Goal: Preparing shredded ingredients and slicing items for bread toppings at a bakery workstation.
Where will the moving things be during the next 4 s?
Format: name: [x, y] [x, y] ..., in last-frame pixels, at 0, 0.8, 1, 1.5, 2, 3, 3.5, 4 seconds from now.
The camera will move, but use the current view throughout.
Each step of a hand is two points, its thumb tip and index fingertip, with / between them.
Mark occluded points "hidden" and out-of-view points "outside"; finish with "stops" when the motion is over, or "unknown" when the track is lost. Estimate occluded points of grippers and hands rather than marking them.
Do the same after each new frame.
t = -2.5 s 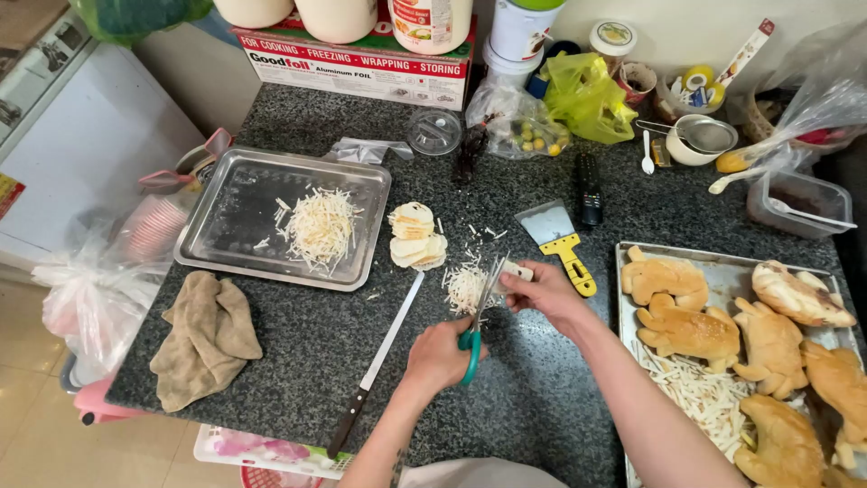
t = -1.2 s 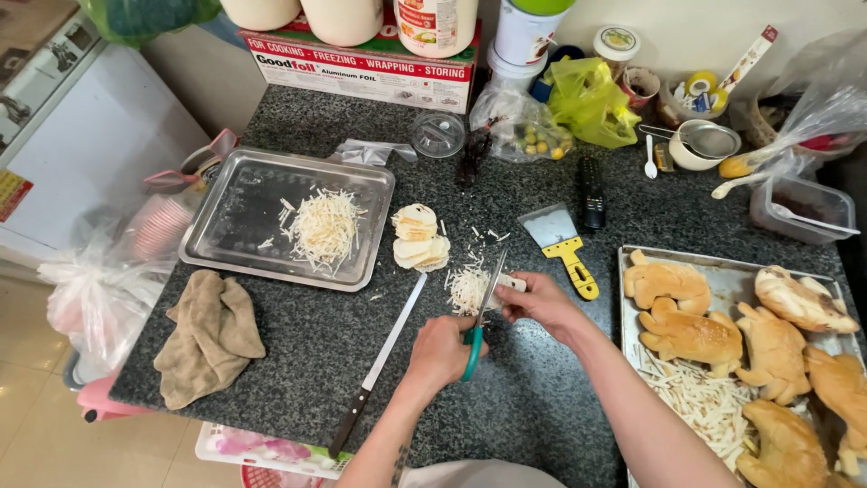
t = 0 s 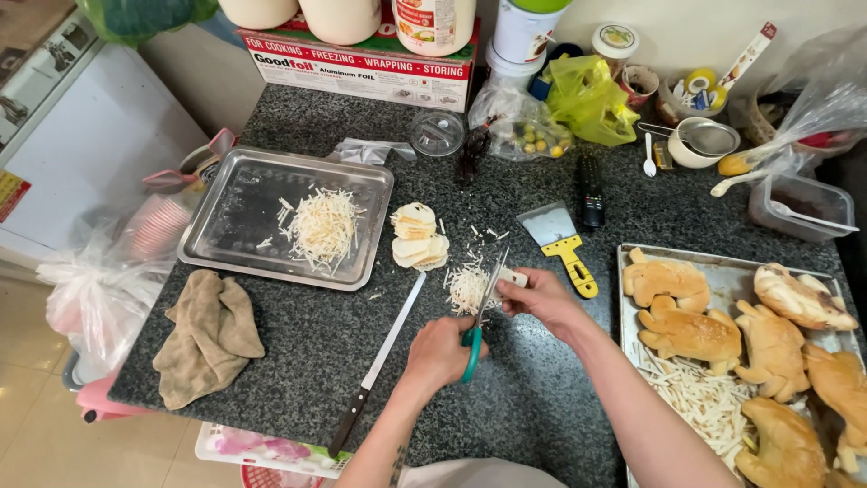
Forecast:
left hand: [486, 351]/[478, 349] [484, 344]/[476, 332] [485, 349]/[479, 327] [485, 350]/[481, 343] [487, 348]/[483, 342] [489, 349]/[478, 326] [487, 351]/[481, 345] [490, 346]/[480, 345]

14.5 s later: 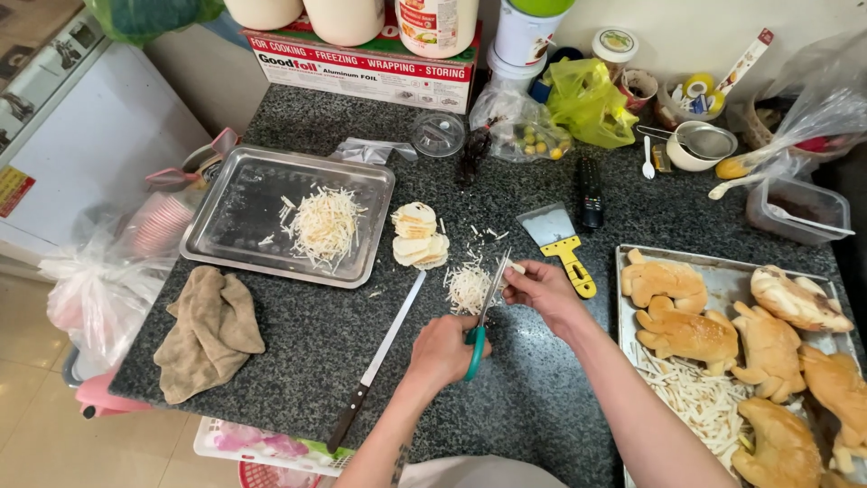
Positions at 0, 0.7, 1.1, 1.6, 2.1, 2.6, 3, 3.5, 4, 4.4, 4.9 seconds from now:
left hand: [490, 346]/[484, 345] [489, 342]/[484, 338] [489, 347]/[481, 328] [492, 350]/[484, 345] [492, 346]/[483, 345] [489, 343]/[485, 338] [490, 346]/[482, 340] [491, 347]/[484, 337] [491, 345]/[485, 339] [491, 342]/[486, 333] [490, 346]/[484, 328]

